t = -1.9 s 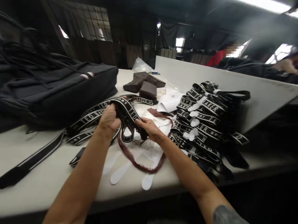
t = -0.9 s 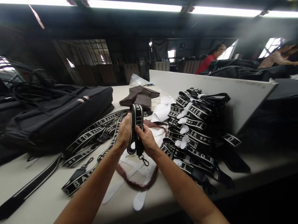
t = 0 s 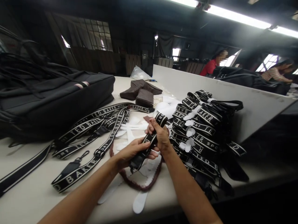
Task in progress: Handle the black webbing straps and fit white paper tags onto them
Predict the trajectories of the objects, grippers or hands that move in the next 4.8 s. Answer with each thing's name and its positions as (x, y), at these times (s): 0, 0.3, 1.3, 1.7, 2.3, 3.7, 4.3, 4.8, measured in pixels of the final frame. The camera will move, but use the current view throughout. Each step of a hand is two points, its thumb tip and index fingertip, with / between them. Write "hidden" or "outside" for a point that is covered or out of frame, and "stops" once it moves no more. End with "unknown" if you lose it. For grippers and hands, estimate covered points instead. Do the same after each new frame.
black lettered webbing strap: (150, 140) (145, 137) (108, 116) (132, 127) (123, 120) (128, 129) (137, 141) (134, 143)
white paper tag: hidden hidden (137, 130) (154, 117) (146, 117) (134, 131) (139, 131) (133, 132)
left hand: (151, 142)/(152, 144) (149, 137)/(149, 137) (113, 117)/(111, 114) (133, 129)/(133, 121) (126, 122)/(127, 122) (131, 131)/(130, 127) (138, 136)/(140, 133) (132, 133)/(134, 133)
right hand: (152, 118)/(151, 120) (151, 119)/(150, 118) (144, 128)/(143, 130) (150, 122)/(150, 118) (144, 124)/(141, 123) (139, 133)/(131, 129) (140, 131)/(141, 133) (134, 133)/(135, 134)

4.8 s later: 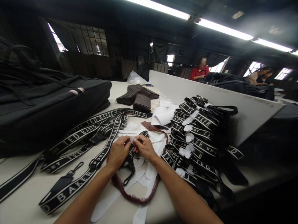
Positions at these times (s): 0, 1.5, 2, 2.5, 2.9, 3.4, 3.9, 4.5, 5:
black lettered webbing strap: (133, 151) (131, 151) (131, 145) (159, 128) (185, 112) (185, 149) (187, 146) stops
black lettered webbing strap: (97, 162) (97, 162) (97, 162) (97, 162) (97, 162) (97, 162) (108, 130) (114, 77) hidden
white paper tag: (132, 140) (131, 140) (131, 138) (160, 128) (190, 119) (179, 173) (186, 146) stops
left hand: (130, 141)/(132, 140) (130, 138)/(130, 141) (128, 137)/(127, 136) unknown

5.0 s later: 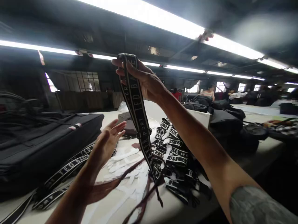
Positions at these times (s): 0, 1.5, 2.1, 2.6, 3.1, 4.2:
black lettered webbing strap: (139, 115) (138, 131) (126, 148) (136, 144) (132, 173) (142, 158)
brown fabric trim strip: (144, 196) (144, 208) stops
left hand: (108, 129)/(119, 120) (145, 157)/(147, 152) (113, 138)/(128, 153) (125, 144)/(129, 145) (139, 162)/(139, 167) (144, 168)/(143, 169)
right hand: (134, 52)/(120, 80) (150, 91)/(149, 92) (134, 154)/(119, 144) (142, 148)/(131, 152) (138, 146)/(133, 151) (142, 136)/(140, 135)

